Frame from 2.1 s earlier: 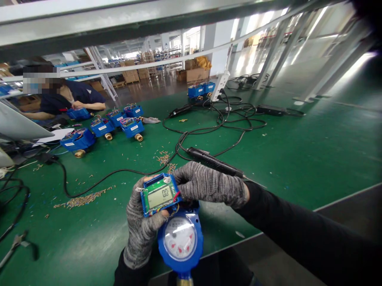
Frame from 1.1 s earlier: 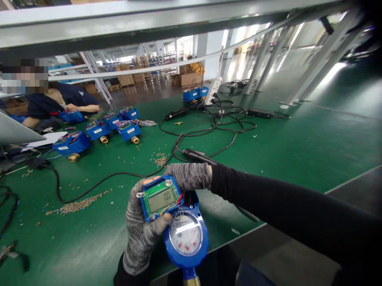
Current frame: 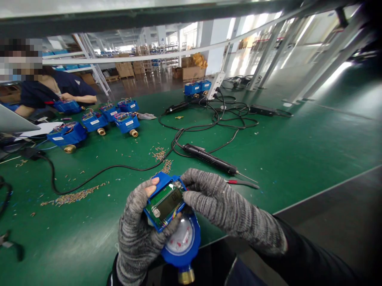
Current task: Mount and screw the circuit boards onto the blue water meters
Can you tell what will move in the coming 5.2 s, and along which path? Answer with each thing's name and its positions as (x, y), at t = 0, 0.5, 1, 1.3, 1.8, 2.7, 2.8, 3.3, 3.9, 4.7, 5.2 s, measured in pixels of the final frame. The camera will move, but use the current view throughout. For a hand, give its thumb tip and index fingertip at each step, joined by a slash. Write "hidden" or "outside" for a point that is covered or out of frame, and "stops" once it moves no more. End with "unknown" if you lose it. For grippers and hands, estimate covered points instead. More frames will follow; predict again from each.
LCD circuit board in blue holder: (166, 204) (163, 199) (161, 203) (161, 205) (162, 206) (168, 204) (168, 203) (174, 194) (186, 176) (173, 176) (171, 187)
left hand: (175, 215)/(154, 188) (176, 209)/(148, 183) (174, 213)/(145, 188) (174, 213)/(145, 191) (173, 216)/(141, 195) (173, 214)/(157, 189) (173, 214)/(156, 187) (179, 211)/(165, 181) (154, 183)/(156, 170) (174, 210)/(161, 202) (167, 204)/(153, 210)
right hand: (186, 197)/(177, 192) (196, 205)/(192, 195) (191, 199)/(188, 193) (191, 200)/(188, 195) (197, 209)/(194, 193) (185, 198)/(178, 195) (185, 197)/(178, 194) (184, 194)/(180, 192) (191, 179)/(183, 172) (178, 177)/(174, 169) (176, 189)/(175, 197)

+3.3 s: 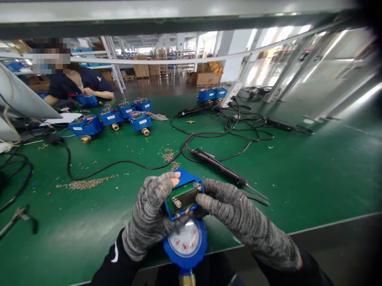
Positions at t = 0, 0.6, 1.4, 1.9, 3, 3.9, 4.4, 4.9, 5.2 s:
LCD circuit board in blue holder: (184, 196) (195, 180) (183, 178) (181, 188) (184, 186) (182, 188) stops
left hand: (187, 213)/(178, 182) (165, 182)/(168, 170) (183, 211)/(169, 201) (176, 204)/(161, 208) (182, 198)/(169, 202) (173, 198)/(163, 204) (169, 204)/(160, 206) (169, 218)/(161, 207) (171, 207)/(162, 205)
right hand: (195, 197)/(190, 194) (202, 184)/(193, 176) (189, 180)/(184, 172) (186, 192)/(182, 199) (191, 189)/(188, 186) (186, 188)/(185, 179) (188, 189)/(186, 176) (186, 192)/(185, 180) (184, 192)/(184, 178)

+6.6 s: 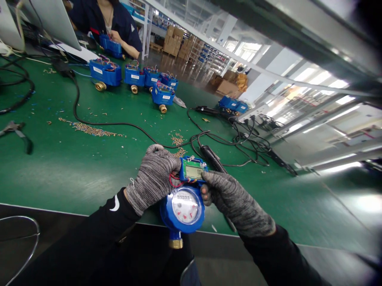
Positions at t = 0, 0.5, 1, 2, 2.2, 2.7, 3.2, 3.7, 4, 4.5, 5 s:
left hand: (180, 172)/(173, 175) (181, 177)/(172, 175) (175, 178)/(174, 175) (173, 183)/(172, 178) (173, 193)/(170, 179) (173, 178)/(169, 172) (180, 176)/(169, 174) (172, 169)/(166, 165) (175, 164)/(168, 164) (179, 178)/(175, 144) (192, 183)/(189, 154)

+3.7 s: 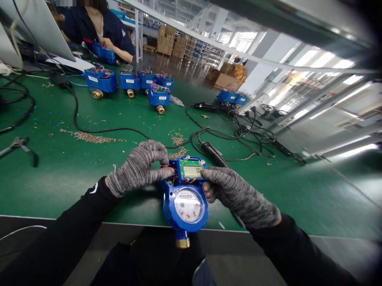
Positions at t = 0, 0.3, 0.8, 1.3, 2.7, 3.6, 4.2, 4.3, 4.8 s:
left hand: (173, 170)/(166, 166) (175, 164)/(169, 165) (180, 179)/(173, 144) (194, 181)/(189, 153) (193, 181)/(187, 157) (196, 181)/(187, 158) stops
right hand: (200, 171)/(202, 184) (200, 171)/(203, 186) (202, 169)/(203, 185) (203, 169)/(203, 185) (223, 171)/(215, 165) (214, 192)/(209, 172) (213, 197)/(211, 177) (212, 196)/(210, 176) (217, 193)/(210, 174)

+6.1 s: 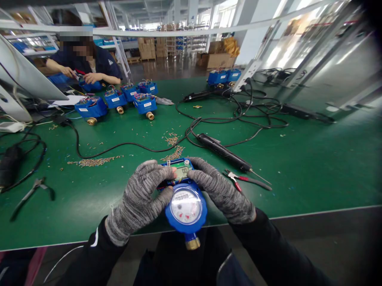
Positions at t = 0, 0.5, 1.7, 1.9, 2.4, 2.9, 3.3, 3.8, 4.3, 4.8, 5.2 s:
black electric screwdriver: (224, 153) (224, 153) (224, 153) (224, 153) (224, 143) (282, 96) (231, 105) (272, 84) (278, 97) (289, 121) (282, 118)
left hand: (168, 187)/(173, 173) (165, 187)/(173, 177) (174, 194)/(176, 177) (171, 194)/(174, 177) (165, 195)/(172, 178) (165, 193)/(173, 178) (169, 194)/(174, 178) (170, 195)/(169, 172) (176, 190)/(173, 177) (173, 187)/(175, 178) (174, 187)/(175, 180)
right hand: (190, 172)/(186, 160) (195, 172)/(187, 161) (191, 168)/(183, 160) (205, 158)/(202, 144) (223, 148)/(222, 137) (266, 84)/(259, 96) (217, 101)/(219, 105) (253, 78)/(250, 85) unknown

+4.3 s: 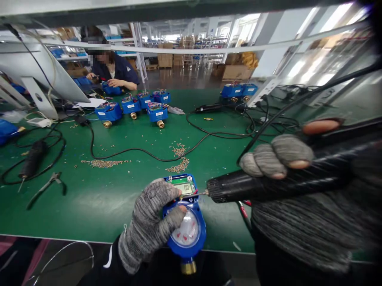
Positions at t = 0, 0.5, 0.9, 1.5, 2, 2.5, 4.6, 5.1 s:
black electric screwdriver: (292, 134) (299, 170) (292, 166) (273, 152) (221, 123) (195, 119) (229, 120) (253, 125)
left hand: (178, 208)/(176, 193) (175, 203)/(178, 195) (176, 204)/(178, 197) (181, 216)/(176, 191) (183, 216)/(178, 191) (183, 217)/(177, 192) (175, 226)/(178, 213) (165, 176)/(163, 172)

